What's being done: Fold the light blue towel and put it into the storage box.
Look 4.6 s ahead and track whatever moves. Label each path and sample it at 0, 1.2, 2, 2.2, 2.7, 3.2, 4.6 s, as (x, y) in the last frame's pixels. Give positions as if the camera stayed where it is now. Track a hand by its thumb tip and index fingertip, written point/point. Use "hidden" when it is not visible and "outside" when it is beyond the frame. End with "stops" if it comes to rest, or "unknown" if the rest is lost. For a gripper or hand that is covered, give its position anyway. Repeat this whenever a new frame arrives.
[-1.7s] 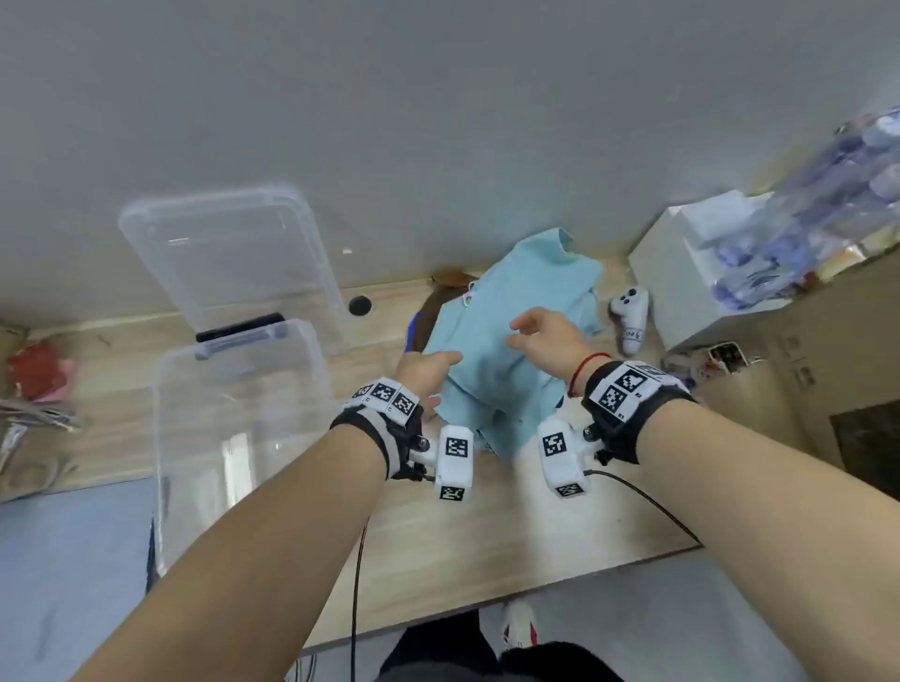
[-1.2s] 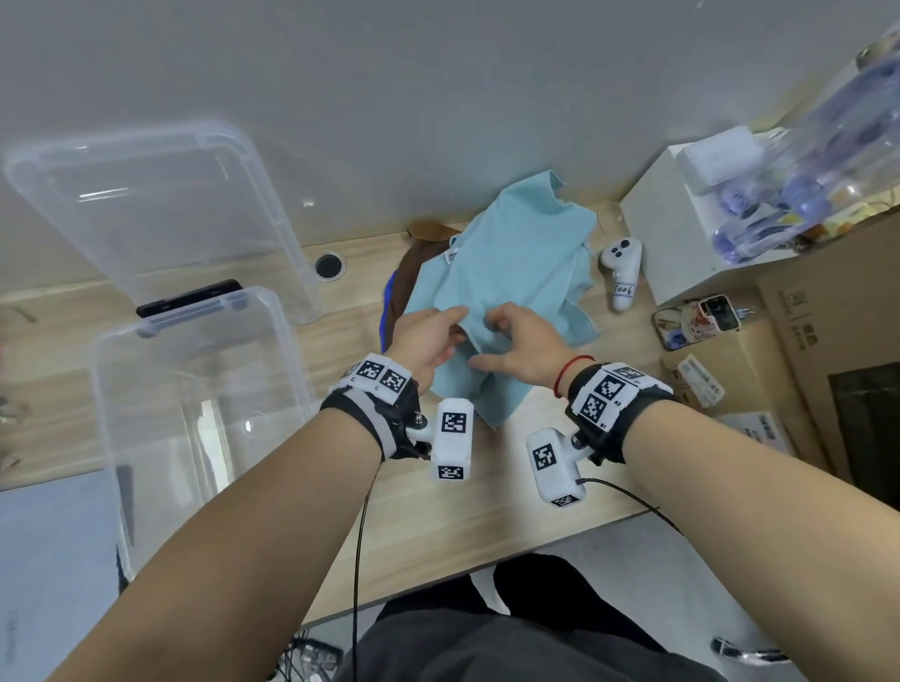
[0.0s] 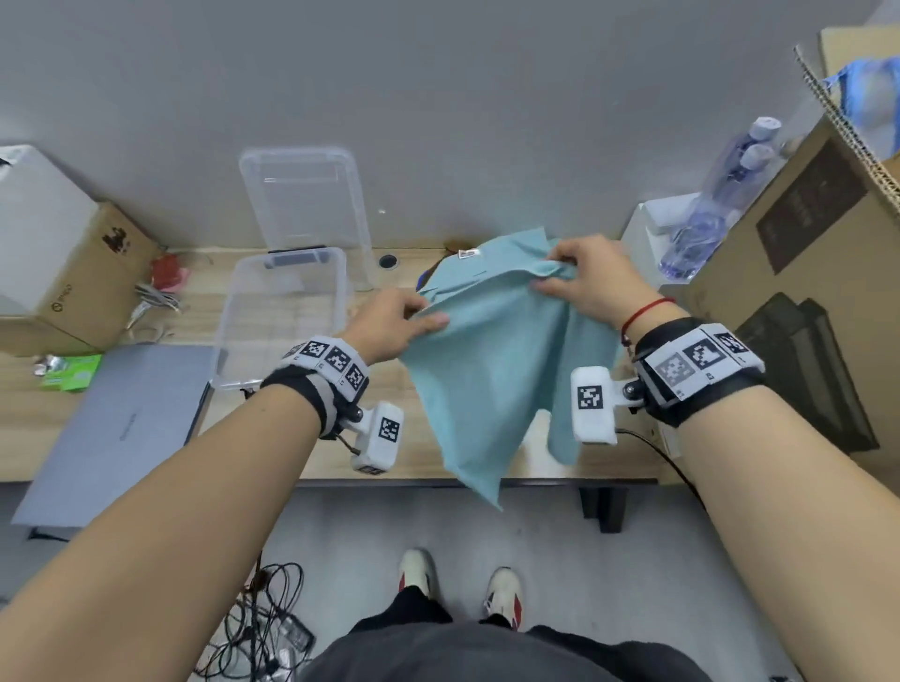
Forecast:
light blue towel: (495, 359) (457, 319) (468, 375) (468, 429) (472, 443) (474, 444) (468, 410)
left hand: (452, 317)/(433, 327) (347, 250)/(355, 241) (379, 362)/(387, 366) (382, 413)/(390, 418) (393, 405)/(399, 407) (427, 420)/(414, 405) (415, 443)/(395, 435)
right hand: (531, 282)/(546, 274) (572, 228)/(570, 259) (570, 357)/(570, 380) (560, 416)/(560, 442) (558, 417)/(559, 434) (548, 418)/(554, 411) (469, 425)/(473, 405)

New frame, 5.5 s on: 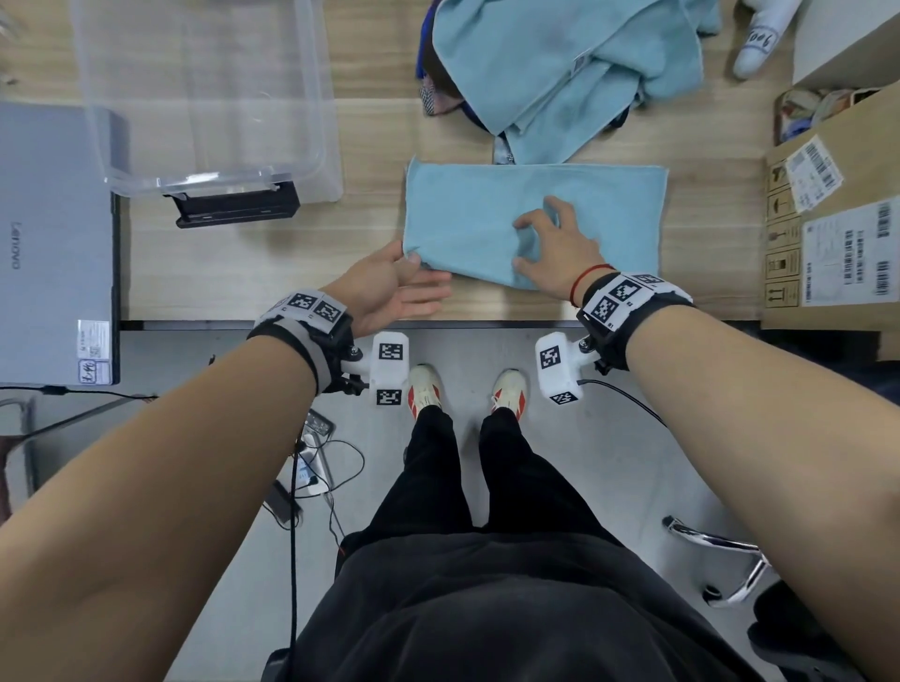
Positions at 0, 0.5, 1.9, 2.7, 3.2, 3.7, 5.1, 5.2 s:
light blue towel: (532, 222) (529, 226) (524, 230) (532, 220) (533, 220) (533, 235) (461, 240) (462, 249)
left hand: (421, 259)/(435, 246) (425, 276)/(408, 291) (406, 181)/(405, 186) (523, 227)/(503, 209) (534, 295)/(554, 229) (536, 303)/(557, 238) (419, 269)/(394, 246) (408, 255)/(382, 236)
right hand: (518, 263)/(519, 228) (529, 271)/(519, 229) (652, 195)/(659, 187) (566, 226)/(578, 211) (619, 253)/(670, 241) (632, 249)/(627, 248) (497, 245)/(486, 226) (505, 258)/(502, 240)

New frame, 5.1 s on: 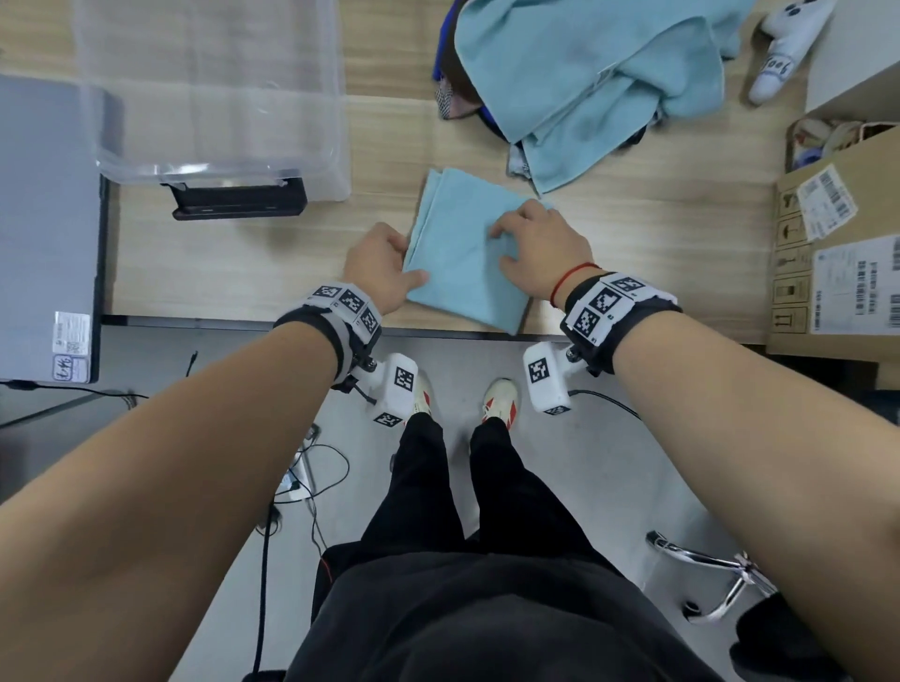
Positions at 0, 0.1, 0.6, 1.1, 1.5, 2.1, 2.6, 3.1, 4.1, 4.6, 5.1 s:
light blue towel: (471, 249) (472, 258) (494, 272) (501, 267) (504, 267) (508, 249) (501, 241) (495, 242) (508, 248) outside outside
left hand: (426, 276)/(401, 251) (416, 260)/(389, 239) (446, 300)/(470, 268) (476, 346)/(476, 294) (439, 297)/(467, 283) (461, 251)/(449, 261) (440, 216)/(422, 242) (441, 214)/(427, 244) (491, 221)/(478, 173) (464, 18)/outside outside
right hand: (509, 256)/(497, 235) (516, 269)/(513, 251) (519, 309)/(513, 274) (529, 355)/(519, 319) (534, 304)/(538, 290) (553, 238)/(559, 238) (549, 217)/(561, 232) (480, 266)/(483, 218) (496, 251)/(509, 180) outside outside

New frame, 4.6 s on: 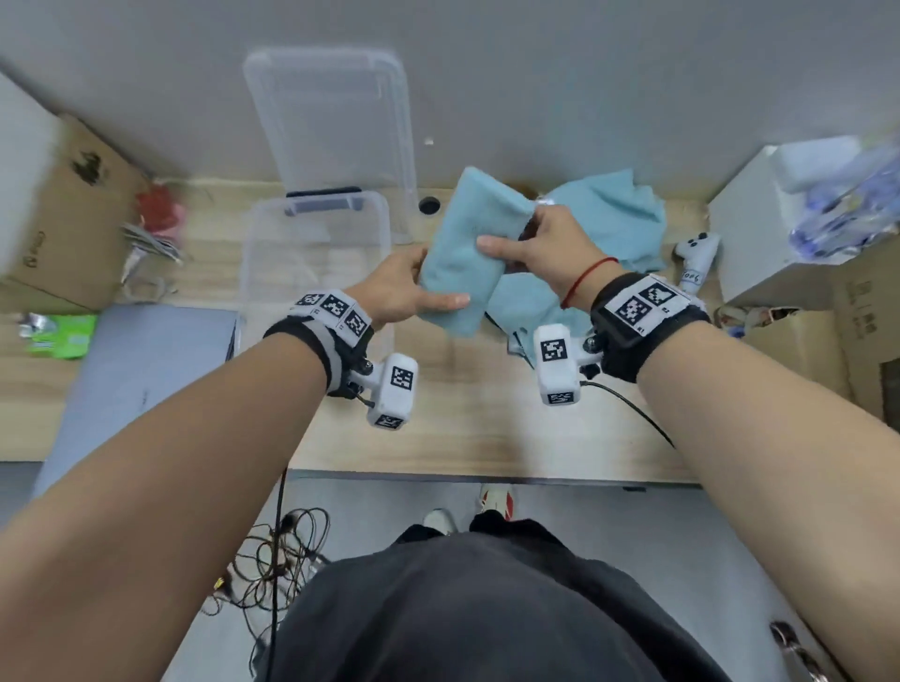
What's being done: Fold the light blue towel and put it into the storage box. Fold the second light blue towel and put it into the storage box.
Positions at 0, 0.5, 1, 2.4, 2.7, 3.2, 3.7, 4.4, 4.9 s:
light blue towel: (472, 250) (340, 221) (314, 239) (329, 254) (332, 256) (334, 265) (335, 255) (345, 261) (345, 261)
light blue towel: (598, 232) (598, 232) (598, 232) (598, 232) (598, 232) (598, 232) (598, 232) (598, 232) (565, 252)
left hand: (469, 303)/(458, 264) (288, 228)/(292, 238) (279, 239)/(274, 248) (314, 285)/(320, 259) (312, 286)/(314, 254) (304, 269)/(317, 252) (310, 281)/(330, 269) (370, 206)/(380, 210) (502, 259)/(487, 226)
right hand: (481, 249)/(486, 233) (395, 216)/(407, 226) (368, 239)/(374, 236) (360, 279)/(348, 262) (362, 279)/(347, 259) (369, 285)/(364, 263) (366, 278)/(366, 262) (436, 191)/(425, 197) (568, 278)/(555, 257)

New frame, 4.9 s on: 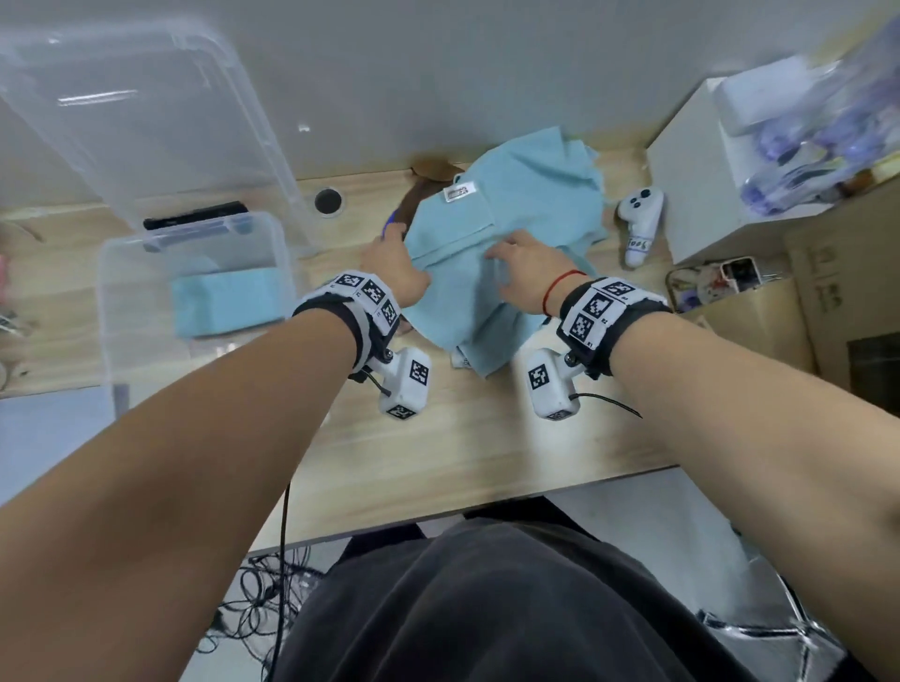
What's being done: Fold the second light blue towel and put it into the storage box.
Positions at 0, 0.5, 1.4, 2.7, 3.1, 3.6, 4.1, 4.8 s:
light blue towel: (499, 239) (512, 239) (481, 283) (533, 268) (506, 370) (496, 434) (484, 427) (477, 428)
left hand: (427, 272)/(402, 231) (449, 244)/(438, 267) (472, 306)/(407, 315) (349, 250)/(330, 301) (420, 420)/(402, 429) (410, 453)/(397, 460) (388, 417)/(379, 416) (417, 427)/(390, 404)
right hand: (507, 282)/(488, 254) (513, 276)/(516, 244) (493, 187)/(506, 210) (883, 205)/(853, 226) (671, 363)/(664, 372) (610, 409)/(611, 416) (584, 378)/(583, 378) (553, 377)/(553, 370)

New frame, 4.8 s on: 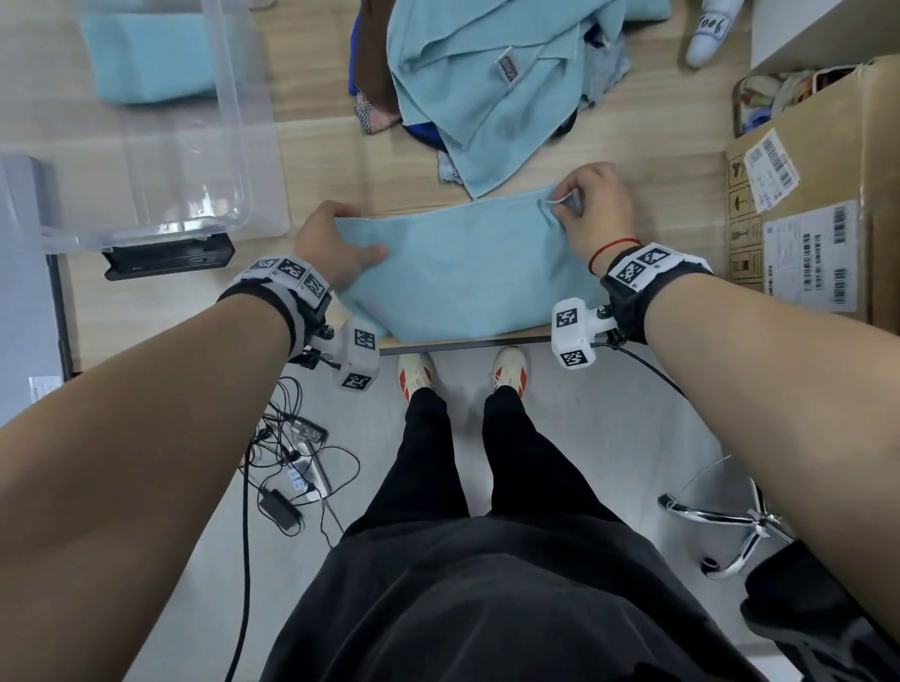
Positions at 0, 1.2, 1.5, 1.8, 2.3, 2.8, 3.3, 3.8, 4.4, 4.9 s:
light blue towel: (461, 270) (502, 267) (507, 266) (510, 262) (506, 265) (509, 266) (501, 267) (485, 259) (486, 257) (473, 265)
left hand: (385, 243)/(356, 216) (413, 320)/(418, 280) (415, 318)/(391, 257) (396, 327)/(395, 276) (408, 252)/(403, 259) (420, 269)/(423, 231) (371, 255)/(361, 217) (337, 211)/(346, 189) (432, 304)/(456, 222) (488, 320)/(487, 241)
right hand: (558, 207)/(559, 196) (630, 199)/(635, 175) (493, 270)/(484, 234) (498, 293)/(483, 233) (520, 310)/(483, 239) (525, 314)/(481, 245) (522, 275)/(502, 218) (581, 252)/(586, 202) (575, 258)/(577, 210) (567, 274)/(592, 250)

